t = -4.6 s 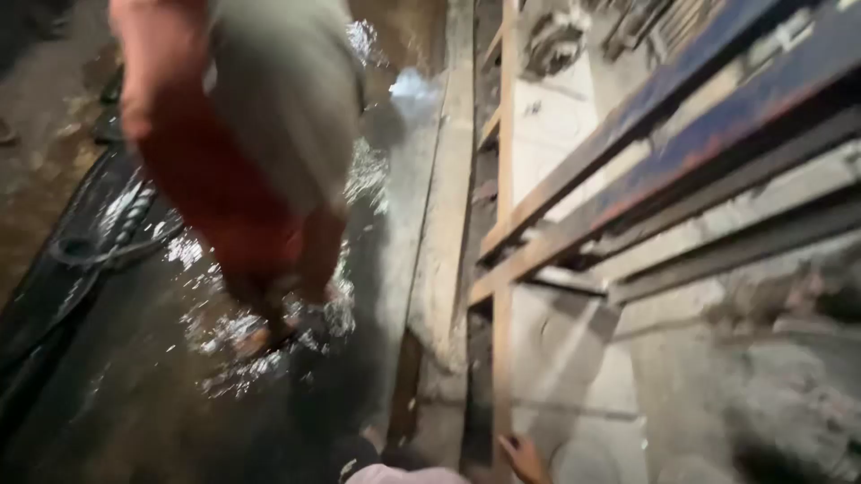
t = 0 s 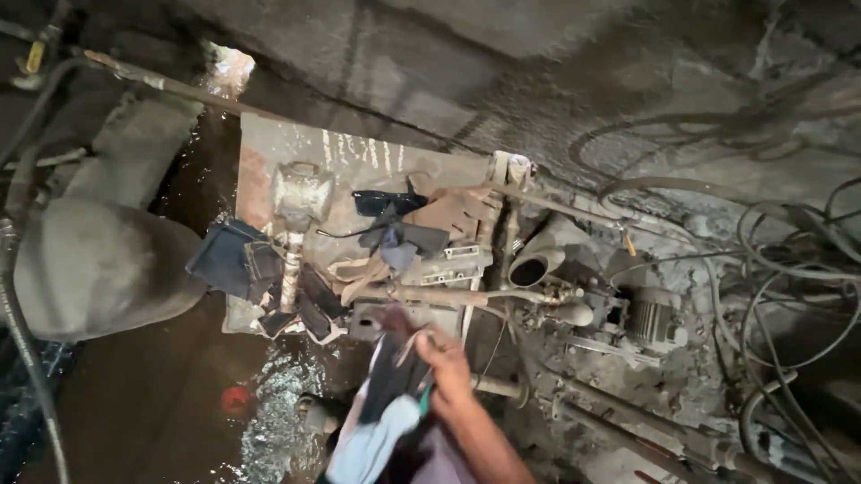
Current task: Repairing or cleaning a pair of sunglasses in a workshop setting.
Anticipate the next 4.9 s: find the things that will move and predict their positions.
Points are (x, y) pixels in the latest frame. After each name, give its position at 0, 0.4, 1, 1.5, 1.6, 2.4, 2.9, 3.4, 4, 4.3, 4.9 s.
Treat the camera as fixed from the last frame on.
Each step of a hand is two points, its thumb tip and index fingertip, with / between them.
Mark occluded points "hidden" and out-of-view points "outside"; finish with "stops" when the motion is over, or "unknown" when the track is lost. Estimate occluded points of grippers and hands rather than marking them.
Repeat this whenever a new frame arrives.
black sunglasses: (389, 202) (389, 202) (389, 202) (424, 259) (418, 248) (331, 386) outside outside outside outside outside
detached black sunglasses arm: (346, 234) (346, 234) (370, 297) (379, 324) (382, 333) (406, 404) outside outside outside outside outside
bunch of black, white and maroon gloves: (387, 397) (442, 341) (452, 369) stops
right hand: (418, 345)/(412, 343) (470, 293)/(477, 284) (398, 296)/(393, 282) (462, 325)/(459, 312) (509, 312)/(508, 301) (368, 348)/(364, 337) outside outside outside outside outside

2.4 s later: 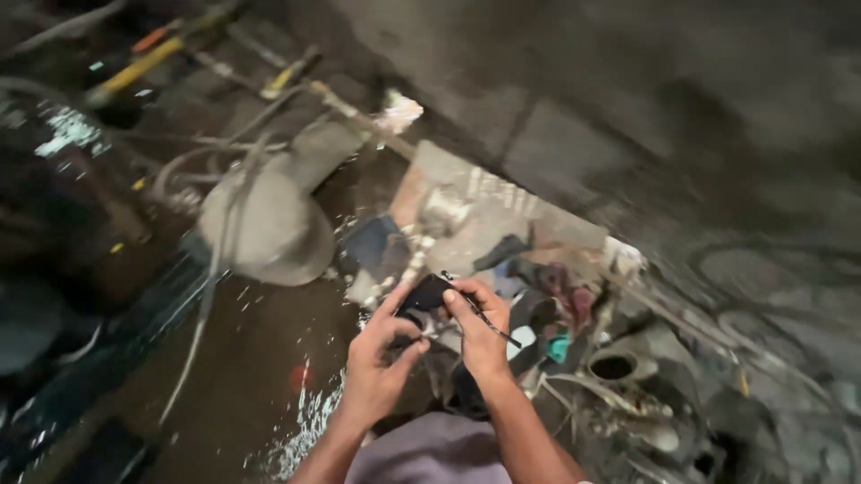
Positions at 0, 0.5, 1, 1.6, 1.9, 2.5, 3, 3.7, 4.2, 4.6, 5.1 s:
black sunglasses: (422, 298) (285, 400) (248, 459) outside outside outside outside outside outside outside outside
detached black sunglasses arm: (484, 319) (336, 400) (301, 471) (253, 463) (254, 443) (248, 466) (255, 481) outside outside outside outside
left hand: (420, 340)/(413, 330) (303, 451)/(288, 457) (260, 451)/(247, 443) (227, 462)/(226, 446) (207, 479)/(198, 466) (205, 478)/(195, 466) (209, 476)/(198, 462) outside/(186, 468) outside outside outside
right hand: (449, 295)/(448, 286) (319, 366)/(318, 358) (286, 426)/(285, 417) (288, 411)/(274, 408) (303, 384)/(287, 383) (282, 415)/(274, 407) (276, 433)/(268, 421) outside/(240, 440) (271, 455)/(258, 442) (248, 447)/(242, 435) (226, 470)/(214, 451)

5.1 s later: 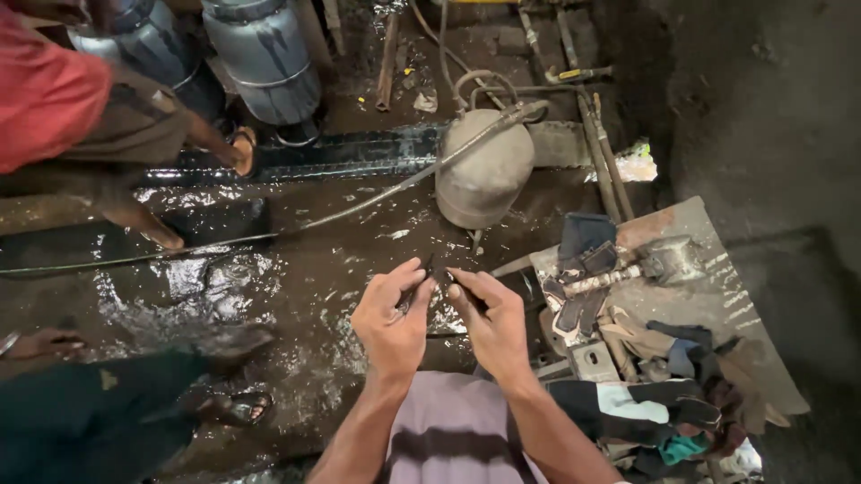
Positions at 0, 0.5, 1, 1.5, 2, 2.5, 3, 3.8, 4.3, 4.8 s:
black sunglasses: (416, 285) (418, 288) (427, 285) (424, 285) (424, 292) (432, 298) (427, 298) (427, 296) (423, 296) (413, 308)
detached black sunglasses arm: (468, 292) (461, 291) (455, 290) hidden hidden hidden (449, 312) (450, 313) (456, 311) (466, 304)
left hand: (430, 280)/(419, 270) (430, 283)/(420, 273) (427, 286)/(420, 277) (421, 294)/(420, 286) (423, 310)/(426, 299) (434, 318)/(432, 310) (434, 313)/(430, 302) (431, 312)/(425, 303) stops
right hand: (451, 290)/(449, 271) (448, 293)/(446, 275) (448, 299)/(444, 280) (450, 307)/(447, 285) (459, 314)/(449, 297) (452, 321)/(443, 312) (459, 319)/(442, 319) (454, 320)/(443, 311) (452, 316)/(447, 305) (460, 309)/(457, 297)

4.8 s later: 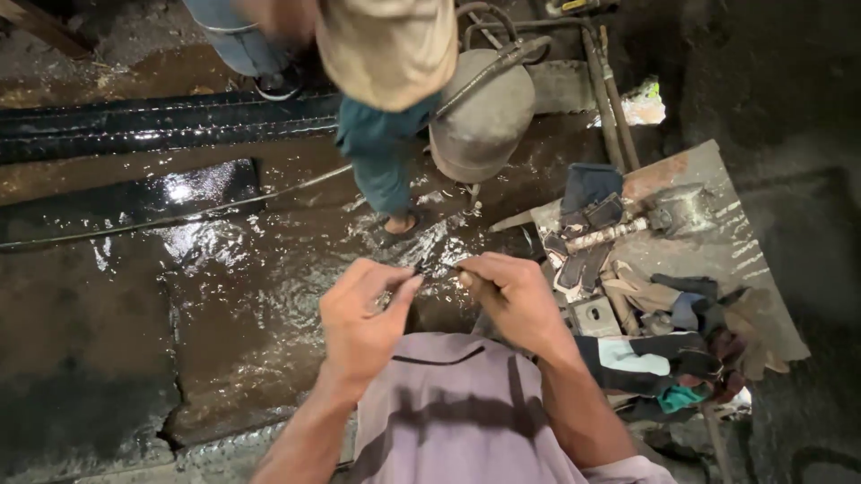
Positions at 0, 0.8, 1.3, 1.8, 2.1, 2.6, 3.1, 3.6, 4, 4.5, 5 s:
black sunglasses: (409, 281) (426, 325) (447, 317) (454, 321) (448, 327) (449, 312) (439, 309) (440, 301) (444, 299) stops
detached black sunglasses arm: (465, 273) (496, 311) (500, 288) (492, 276) (486, 269) (470, 288) (473, 294) (476, 299) stops
left hand: (424, 285)/(416, 274) (429, 283)/(422, 275) (430, 271)/(452, 257) (436, 273)/(461, 265) (432, 280)/(456, 265) (437, 290)/(453, 269) (423, 303)/(449, 277) (431, 305)/(448, 276) (441, 308)/(451, 276) stops
right hand: (460, 279)/(456, 266) (481, 276)/(472, 270) (470, 276)/(473, 279) (484, 283)/(487, 273) (508, 281)/(495, 278) (467, 296)/(469, 280) (478, 300)/(472, 277) (468, 304)/(472, 289) stops

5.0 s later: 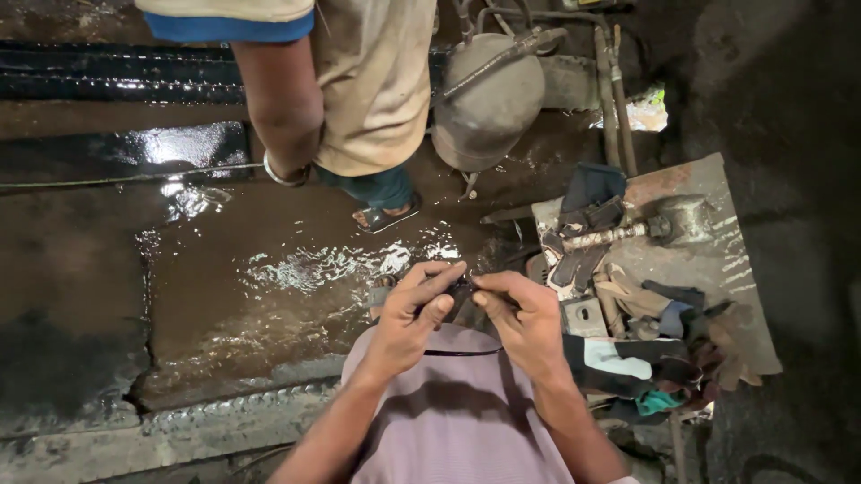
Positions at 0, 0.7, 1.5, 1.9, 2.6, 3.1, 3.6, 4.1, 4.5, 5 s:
black sunglasses: (453, 293) (462, 299) (448, 286) (446, 292) (444, 303) (440, 302) (435, 292) (442, 306) (439, 307) (449, 311)
detached black sunglasses arm: (487, 292) hidden hidden (476, 290) (480, 314) (467, 319) (464, 316) hidden hidden hidden
left hand: (450, 301)/(461, 271) (459, 305)/(468, 275) (449, 299)/(453, 264) (451, 307)/(450, 269) (431, 315)/(429, 265) (429, 324)/(439, 265) (423, 314)/(440, 264) (430, 315)/(438, 269) (434, 321)/(446, 277) (447, 326)/(454, 293)
right hand: (477, 294)/(479, 284) (479, 292)/(479, 281) (472, 282)/(467, 271) (468, 295)/(473, 281) (468, 334)/(474, 296) (458, 327)/(462, 308) (447, 318)/(452, 299) (457, 314)/(455, 294) (461, 317)/(459, 295) (463, 323)/(465, 302)

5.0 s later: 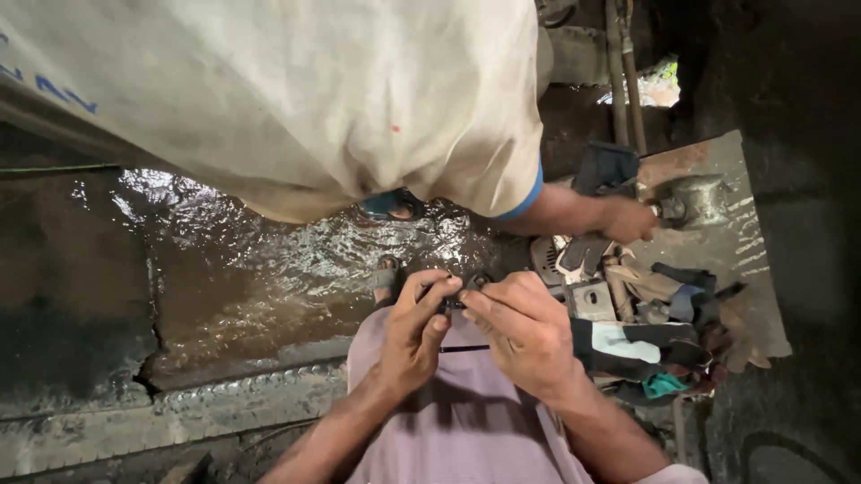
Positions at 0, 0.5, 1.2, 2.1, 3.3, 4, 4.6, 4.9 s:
black sunglasses: (449, 300) (441, 290) (408, 300) (436, 284) (448, 302) stops
detached black sunglasses arm: hidden hidden (536, 248) (476, 293) (472, 303) (475, 304) (479, 307) (482, 308)
left hand: (447, 315)/(454, 281) (440, 299)/(447, 268) (423, 302)/(434, 274) (433, 303)/(455, 252) (436, 308)/(465, 265) (446, 308)/(466, 274) (448, 315)/(467, 279) (448, 317)/(466, 276)
right hand: (464, 312)/(467, 291) (470, 291)/(459, 275) (530, 270)/(522, 258) (471, 301)/(469, 288) (471, 308)/(469, 294) stops

